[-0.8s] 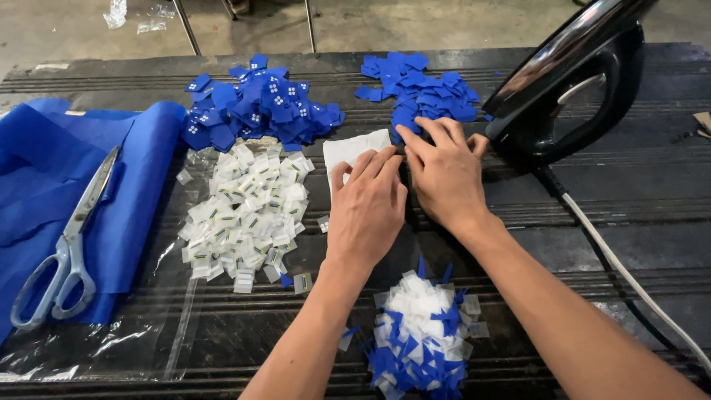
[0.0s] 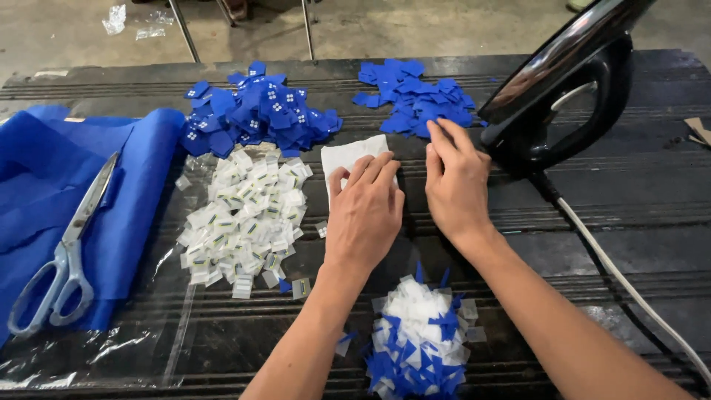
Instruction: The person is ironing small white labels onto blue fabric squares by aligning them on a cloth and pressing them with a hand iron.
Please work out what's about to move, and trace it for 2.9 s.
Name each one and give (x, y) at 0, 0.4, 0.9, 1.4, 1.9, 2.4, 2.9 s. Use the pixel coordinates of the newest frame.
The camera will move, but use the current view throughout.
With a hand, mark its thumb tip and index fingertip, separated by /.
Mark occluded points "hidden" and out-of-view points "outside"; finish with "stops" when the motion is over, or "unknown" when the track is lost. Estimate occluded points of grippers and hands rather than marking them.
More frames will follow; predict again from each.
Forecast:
small blue fabric square: hidden (440, 130) (436, 167) (420, 190) (421, 191) (424, 197) (420, 191)
left hand: (394, 185)/(399, 163) (393, 187)/(397, 164) (384, 191)/(393, 163) (389, 187)/(395, 166) (385, 185)/(403, 161) (407, 196)/(420, 165) (407, 196)/(409, 177)
right hand: (431, 146)/(427, 123) (447, 140)/(436, 115) (443, 170)/(445, 161) (443, 180)/(427, 174) (417, 202)/(422, 183) (431, 177)/(424, 191) (423, 191)/(429, 195)

